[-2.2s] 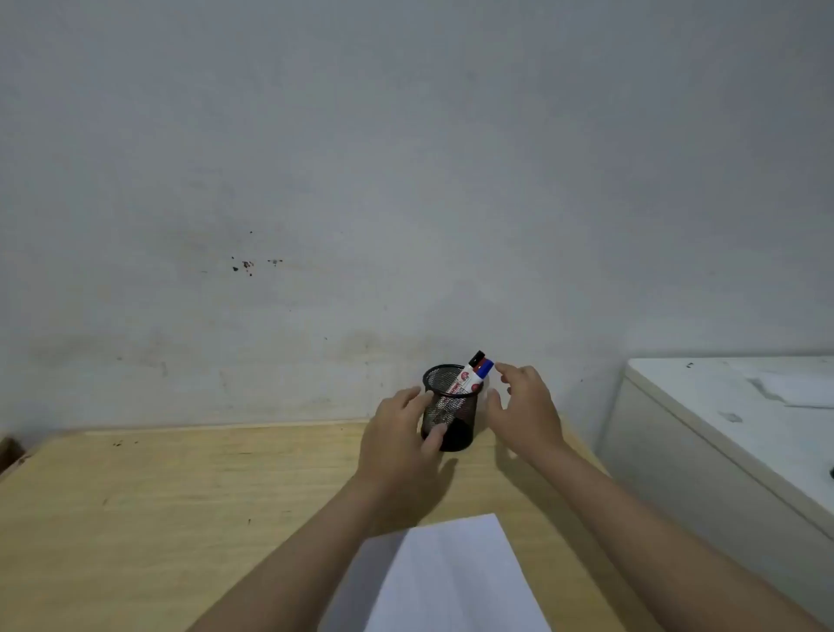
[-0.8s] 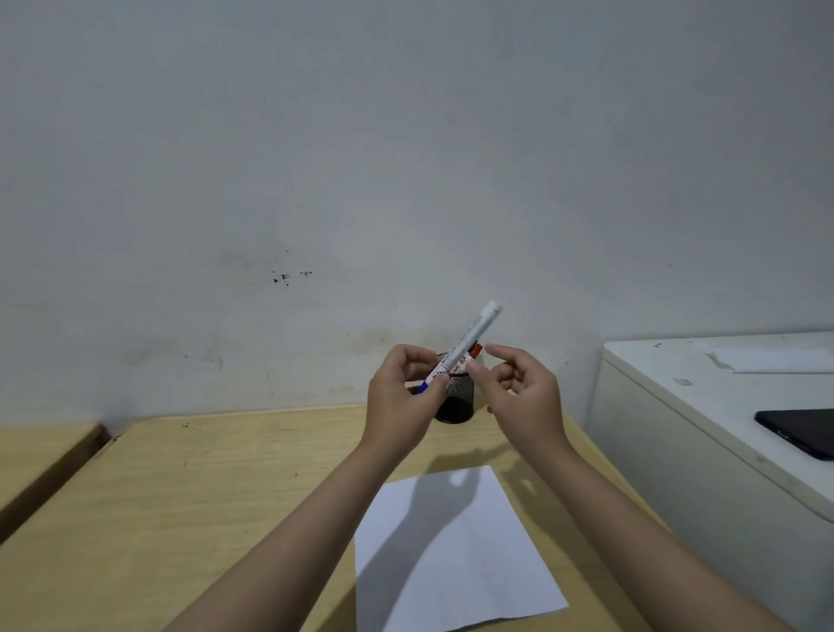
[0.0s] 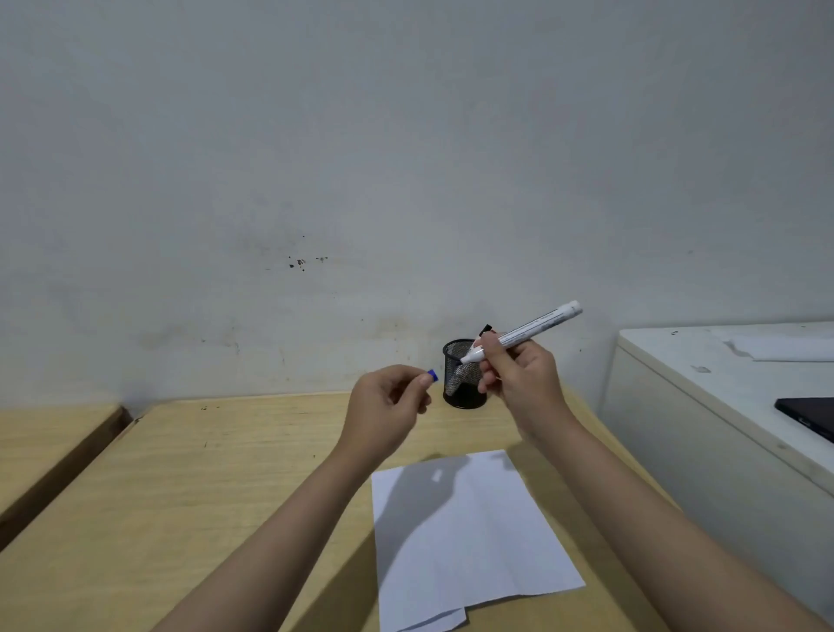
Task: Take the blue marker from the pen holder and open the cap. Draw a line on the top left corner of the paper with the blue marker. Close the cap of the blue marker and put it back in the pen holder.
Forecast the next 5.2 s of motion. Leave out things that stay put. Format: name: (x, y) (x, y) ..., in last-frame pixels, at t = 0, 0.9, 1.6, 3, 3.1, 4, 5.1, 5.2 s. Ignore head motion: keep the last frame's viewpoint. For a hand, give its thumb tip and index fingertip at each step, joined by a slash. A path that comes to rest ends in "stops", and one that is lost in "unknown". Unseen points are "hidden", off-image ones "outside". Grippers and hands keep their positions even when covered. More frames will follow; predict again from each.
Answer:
blue marker: (521, 334) (473, 411) (421, 445) (443, 437) (441, 437) (467, 418) (435, 366) (467, 356)
blue marker cap: (431, 375) (375, 445) (375, 445) (375, 445) (375, 445) (394, 412) (424, 350) (463, 317)
left hand: (427, 377)/(434, 385) (373, 458)/(366, 443) (387, 496)/(377, 470) (377, 468)/(359, 431) (375, 447)/(371, 418) (389, 410)/(390, 403) (431, 351)/(419, 345) (440, 334)/(430, 334)
right hand: (482, 334)/(475, 351) (429, 420)/(437, 425) (385, 444)/(406, 452) (423, 422)/(425, 428) (420, 421)/(425, 426) (454, 402)/(440, 409) (439, 374)/(436, 344) (465, 338)/(463, 309)

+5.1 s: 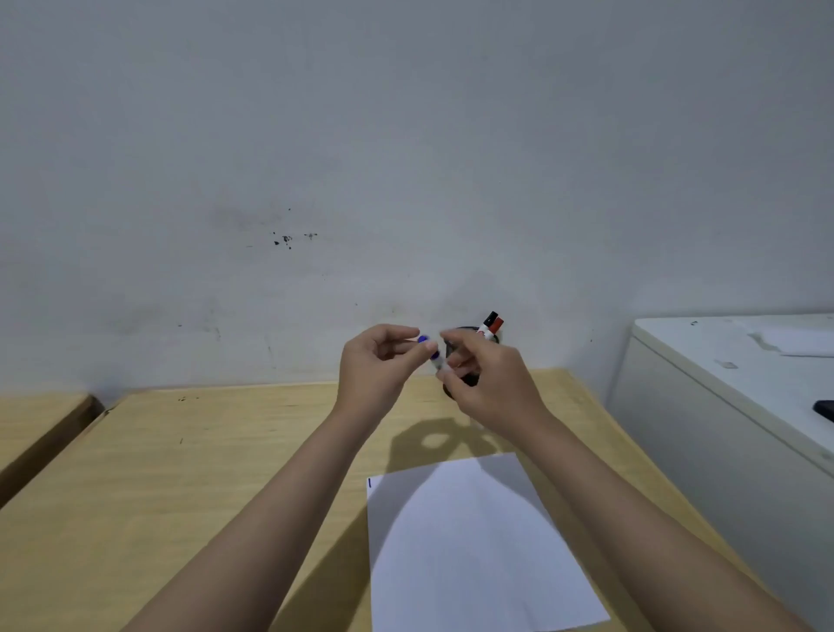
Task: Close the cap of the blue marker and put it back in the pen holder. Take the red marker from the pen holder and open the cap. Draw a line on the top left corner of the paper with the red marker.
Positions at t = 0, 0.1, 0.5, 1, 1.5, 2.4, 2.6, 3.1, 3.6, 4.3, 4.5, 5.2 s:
blue marker: (438, 361) (474, 350) (498, 321) hidden hidden (476, 353) stops
red marker: (491, 332) (491, 333) (489, 333) (485, 335) (482, 336) (481, 386) (488, 386) (482, 387) (498, 400) (430, 432) (432, 446) (419, 452)
blue marker cap: (426, 343) (471, 305) (517, 291) hidden hidden (498, 326) stops
red marker cap: (496, 324) hidden hidden hidden hidden (432, 423) (428, 421) (415, 424) (366, 438) (364, 452) stops
left hand: (434, 344)/(420, 336) (444, 324)/(432, 324) (467, 339)/(460, 339) (472, 342)/(460, 346) (456, 331)/(455, 325) (449, 432)/(429, 413) (442, 425)/(437, 420) (410, 412)/(429, 432) (378, 449)/(375, 444) (384, 503)/(367, 476) (385, 507)/(371, 477) (383, 497)/(370, 477)
right hand: (442, 370)/(439, 336) (473, 329)/(471, 296) (507, 309)/(516, 287) (490, 322)/(499, 323) (490, 304)/(494, 306) (467, 375)/(467, 397) (457, 378)/(457, 407) (443, 393)/(441, 405) (464, 403)/(462, 412) (391, 428)/(401, 437) (397, 442)/(407, 449) (382, 451)/(402, 459)

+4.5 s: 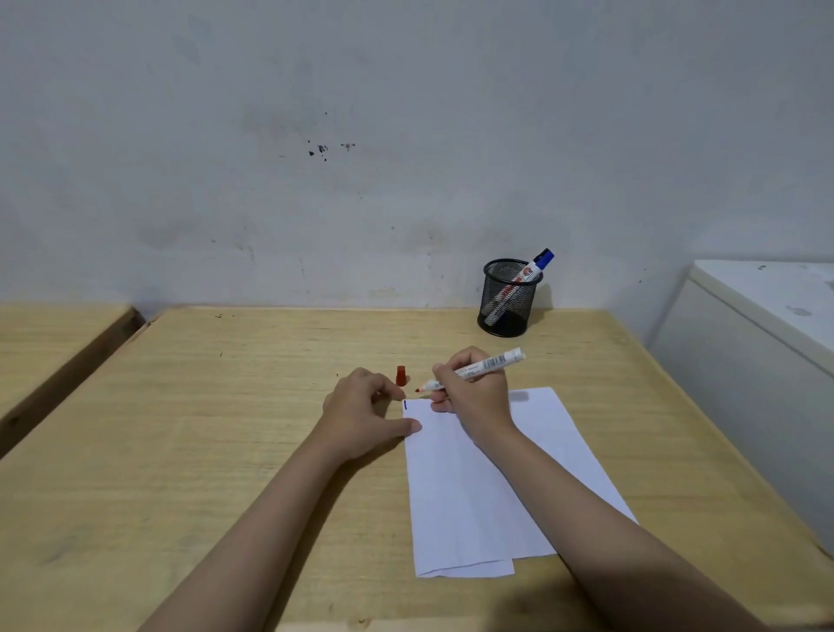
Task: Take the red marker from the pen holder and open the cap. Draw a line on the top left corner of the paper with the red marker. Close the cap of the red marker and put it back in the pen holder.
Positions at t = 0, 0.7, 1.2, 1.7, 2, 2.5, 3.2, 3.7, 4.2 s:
red marker: (472, 371) (458, 377) (461, 377) (490, 366) (507, 350) (534, 354) (484, 334) (509, 357) (565, 241)
red marker cap: (401, 375) (401, 375) (401, 375) (401, 375) (410, 337) (450, 346) (432, 326) (531, 258) (608, 205)
left hand: (422, 425)/(407, 398) (419, 417)/(405, 398) (419, 418)/(404, 400) (409, 386)/(419, 359) (402, 339)/(406, 328) (435, 346)/(443, 339) (423, 322)/(426, 317) (500, 294)/(497, 291) (495, 278)/(494, 266)
right hand: (434, 367)/(444, 374) (419, 374)/(439, 383) (426, 377)/(445, 383) (466, 347)/(472, 360) (489, 326)/(475, 336) (507, 321)/(489, 340) (469, 348)/(491, 355) (506, 315)/(504, 271) (594, 213)/(611, 197)

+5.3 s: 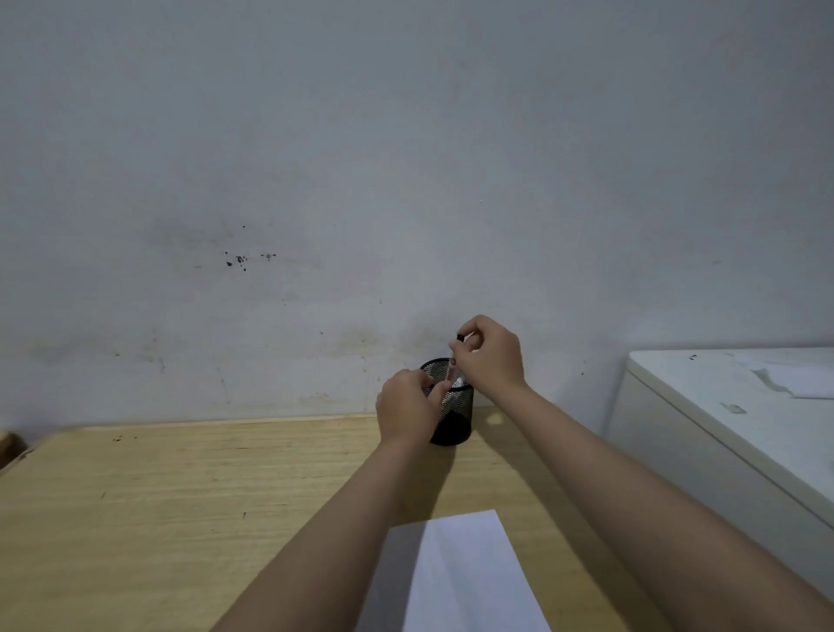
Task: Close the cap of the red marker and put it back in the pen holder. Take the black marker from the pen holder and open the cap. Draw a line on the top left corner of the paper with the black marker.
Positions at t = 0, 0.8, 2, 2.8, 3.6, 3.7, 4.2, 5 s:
black marker: (452, 370) (433, 406) (468, 450) (516, 489) (384, 503) (381, 508) stops
black marker cap: (461, 339) hidden (382, 485) hidden (314, 513) stops
left hand: (446, 377)/(432, 387) (420, 443)/(412, 436) (372, 484)/(392, 523) (316, 500)/(317, 493) (334, 607)/(317, 549) (334, 605)/(316, 550) (332, 590)/(323, 545) (329, 592)/(323, 545)
right hand: (455, 343)/(457, 340) (483, 436)/(477, 439) (414, 455)/(415, 469) (473, 489)/(475, 507) (341, 502)/(354, 510) (337, 501)/(353, 515) (351, 504)/(370, 521) (356, 518)/(371, 523)

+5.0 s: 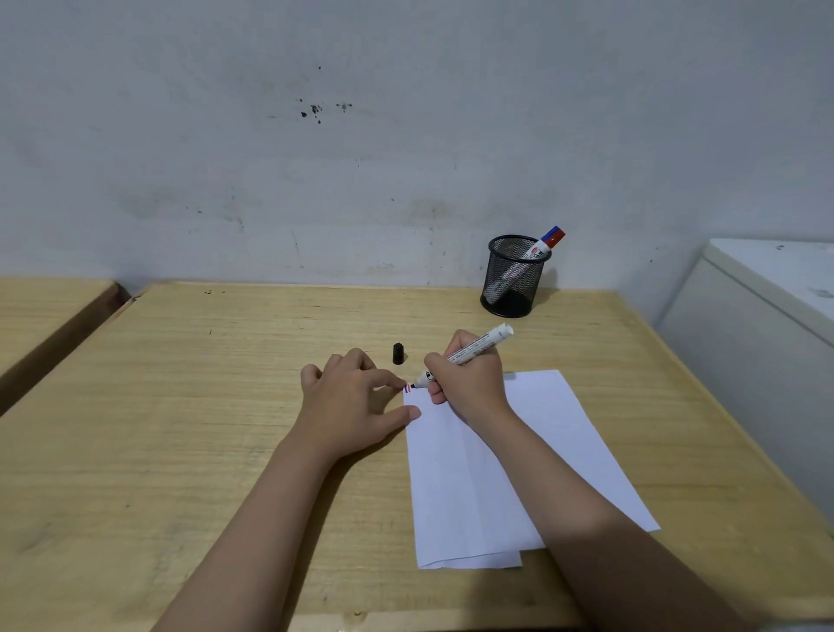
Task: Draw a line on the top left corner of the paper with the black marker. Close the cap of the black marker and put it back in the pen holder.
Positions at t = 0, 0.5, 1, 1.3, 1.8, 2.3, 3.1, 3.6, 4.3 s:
black marker: (464, 356) (490, 351) (491, 352) (508, 334) (556, 345) (585, 336) (517, 282) (579, 205) (538, 256)
black marker cap: (397, 353) (397, 353) (397, 356) (412, 331) (446, 325) (482, 324) (500, 259) (625, 162) (559, 234)
left hand: (420, 409)/(406, 380) (422, 410)/(398, 371) (422, 372)/(414, 358) (413, 329)/(411, 312) (439, 321)/(435, 312) (476, 320)/(476, 320) (506, 260)/(493, 256) (519, 264)/(517, 248) (510, 271)/(507, 264)
right hand: (435, 362)/(451, 365) (455, 328)/(468, 346) (460, 322)/(471, 342) (472, 303)/(483, 320) (517, 299)/(519, 332) (532, 291)/(559, 337) (515, 305)/(524, 244) (607, 159)/(636, 157) (554, 232)/(566, 229)

